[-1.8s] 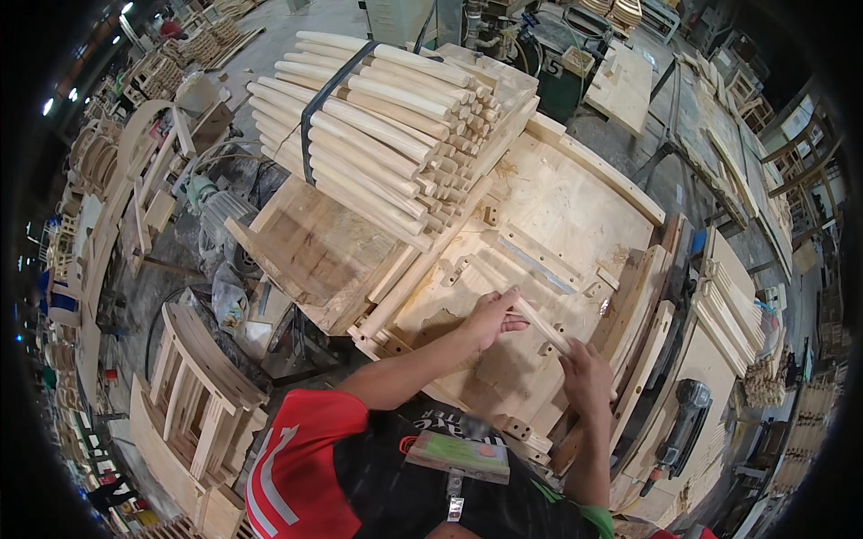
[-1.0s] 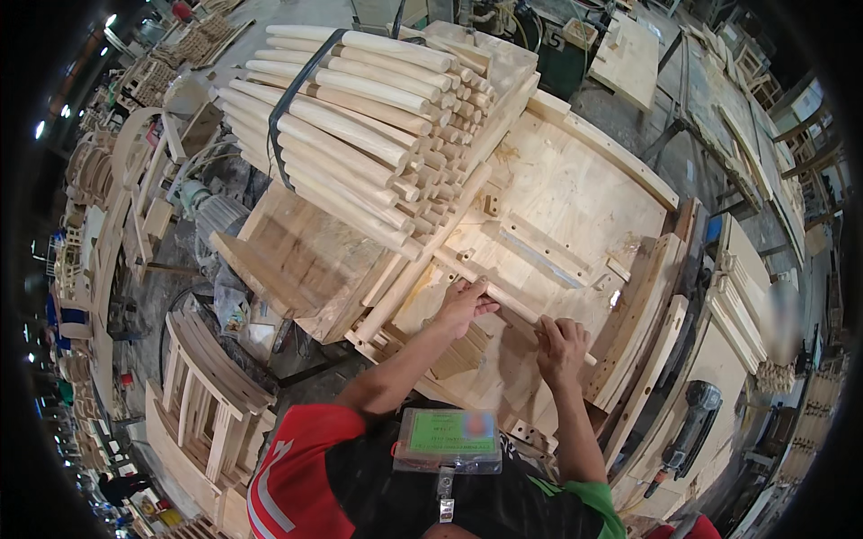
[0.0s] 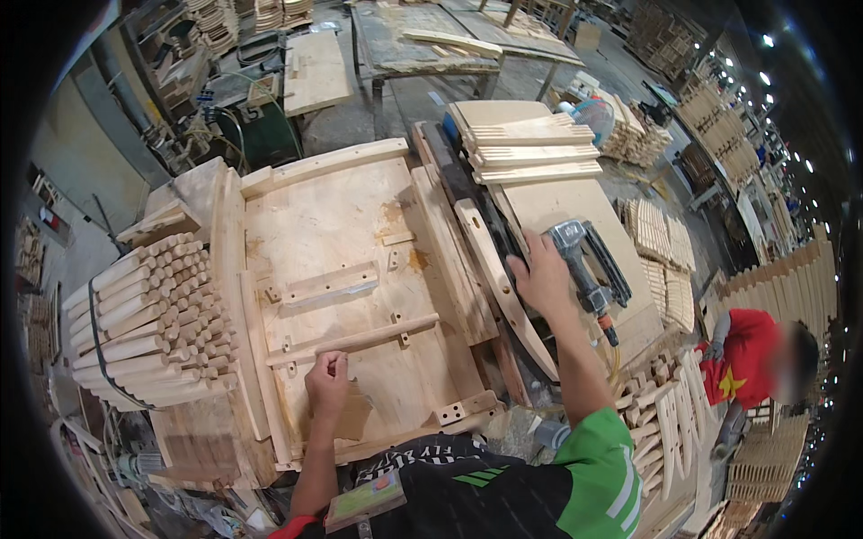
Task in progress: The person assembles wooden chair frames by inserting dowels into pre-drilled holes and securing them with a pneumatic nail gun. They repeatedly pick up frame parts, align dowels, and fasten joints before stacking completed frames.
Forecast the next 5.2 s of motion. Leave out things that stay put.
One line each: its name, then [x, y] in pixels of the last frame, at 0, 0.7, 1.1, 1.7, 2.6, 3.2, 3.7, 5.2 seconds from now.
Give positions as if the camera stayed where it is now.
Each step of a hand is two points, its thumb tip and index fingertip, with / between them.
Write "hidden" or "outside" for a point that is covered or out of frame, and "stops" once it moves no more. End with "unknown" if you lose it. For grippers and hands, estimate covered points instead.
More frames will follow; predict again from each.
curved layered wooden slat: [537, 172] [494, 158] [431, 191] [322, 254] [323, 268] [328, 272] stops
curved wooden side rail with holes: [502, 288] [502, 288] [502, 288] [502, 288] [502, 288] [502, 288] [498, 287] [444, 308]
left hand: [342, 354]/[341, 355] [349, 349]/[345, 346] [370, 250]/[338, 212] [334, 293]/[320, 277] [335, 314]/[332, 324] [326, 317]/[323, 324] [389, 324]/[379, 321] [396, 337]/[383, 332]
right hand: [511, 259]/[522, 230] [469, 174]/[467, 163] [501, 182]/[516, 150] [378, 256]/[366, 226] [355, 271]/[351, 247] [386, 291]/[389, 260] [518, 356]/[525, 337] [458, 372]/[473, 367]

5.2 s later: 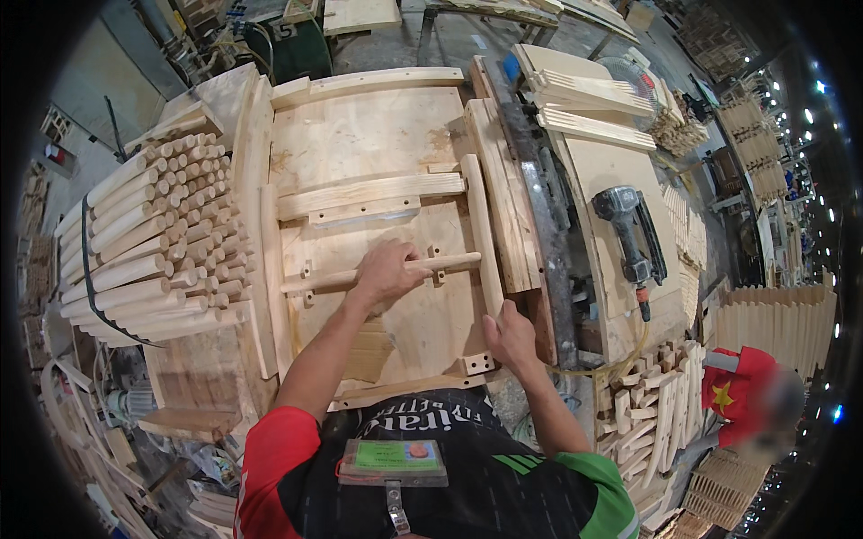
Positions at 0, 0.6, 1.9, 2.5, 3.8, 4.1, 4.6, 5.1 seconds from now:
curved layered wooden slat: [371, 193] [367, 192] [359, 193] [357, 197] [347, 200] stops
pneumatic nail gun: [630, 234] [630, 234] [630, 234] [627, 227] [481, 300] [464, 311] [334, 291] [357, 303]
left hand: [427, 274]/[413, 267] [439, 198]/[429, 174] [418, 213]/[399, 173] [395, 216]/[367, 182] [432, 295]/[451, 298] [412, 323]/[431, 327] [310, 323]/[332, 316] [319, 330]/[334, 324]
right hand: [485, 319]/[501, 316] [486, 323]/[502, 316] [520, 320]/[529, 311] [620, 256]/[642, 235] [461, 331]/[486, 304] [453, 355]/[460, 312] [361, 325]/[324, 297] [379, 334]/[350, 300]

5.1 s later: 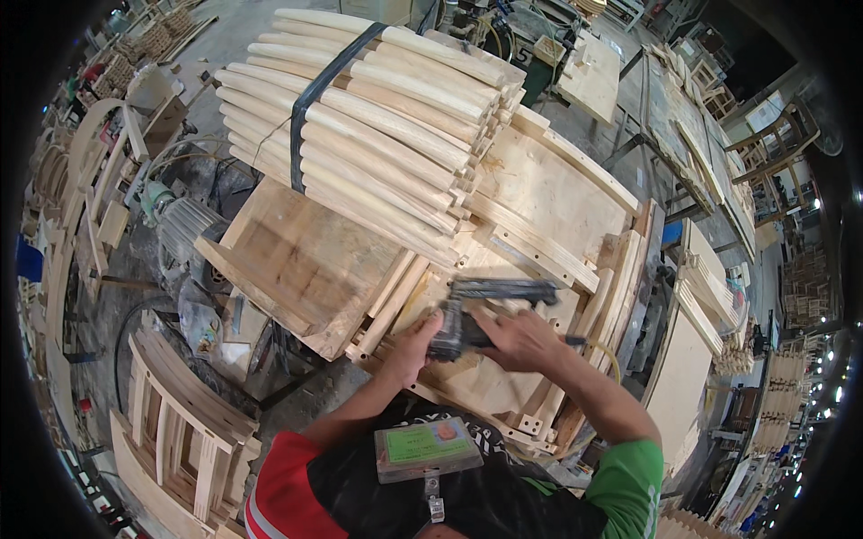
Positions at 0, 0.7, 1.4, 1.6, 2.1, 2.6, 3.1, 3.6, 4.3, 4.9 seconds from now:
round wooden dowel: [508, 305] [508, 305] [508, 305] [548, 318] [581, 415] [338, 438] [195, 445] [141, 437] [152, 462] [146, 465]
curved layered wooden slat: [533, 240] [533, 240] [533, 240] [592, 256] [670, 323] [188, 249] [54, 290] [101, 401] [120, 436] [115, 436]
curved wooden side rail with holes: [573, 340] [589, 338] [606, 337] [623, 379] [656, 470] [619, 480] [177, 370] [150, 393] [150, 414] [151, 417]
curved wooden side rail with holes: [401, 294] [401, 294] [408, 264] [467, 266] [465, 350] [195, 468] [96, 411] [133, 490] [151, 509] [141, 507]
pneumatic nail gun: [485, 318] [671, 406] stops
left hand: [437, 313]/[444, 317] [427, 324]/[429, 299] [436, 291]/[436, 264] [448, 303]/[444, 269] [451, 380]/[447, 362] [227, 425]/[250, 413] [140, 437]/[159, 398] [178, 494]/[172, 487] [200, 508]/[189, 500] [189, 504]/[180, 503]
right hand: [485, 353]/[483, 312] [658, 400]/[676, 395] [574, 383]/[591, 364] [583, 418]/[594, 407] [596, 476]/[616, 462] [548, 508]/[543, 460] [225, 402]/[234, 393] [217, 395]/[223, 384] [210, 410]/[204, 391] [216, 421]/[214, 397]

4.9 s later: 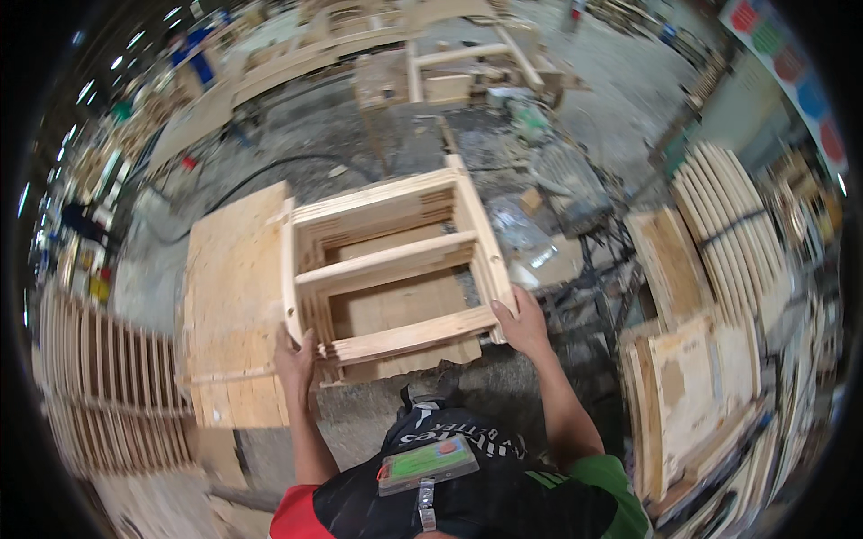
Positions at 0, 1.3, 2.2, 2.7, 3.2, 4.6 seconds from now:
round wooden dowel: [387, 257] hidden hidden [506, 273] stops
curved layered wooden slat: [374, 197] hidden hidden [449, 210] stops
curved wooden side rail with holes: [485, 237] hidden hidden [524, 256] stops
curved wooden side rail with holes: [289, 274] hidden hidden hidden [440, 324] [440, 324]
curved wooden side rail with holes: hidden outside [719, 419] [690, 327] [681, 325] [689, 331]
curved wooden side rail with holes: hidden outside [732, 472] [719, 471] [742, 452] [742, 452]
left hand: [303, 332]/[283, 320] [613, 496]/[626, 491] [684, 434]/[689, 422] [666, 350]/[664, 334] [657, 345]/[663, 333] [674, 362]/[669, 350]
right hand: [495, 303]/[508, 286] outside [731, 452]/[721, 458] [714, 452]/[721, 474] [710, 400]/[726, 394] [765, 288]/[767, 278]

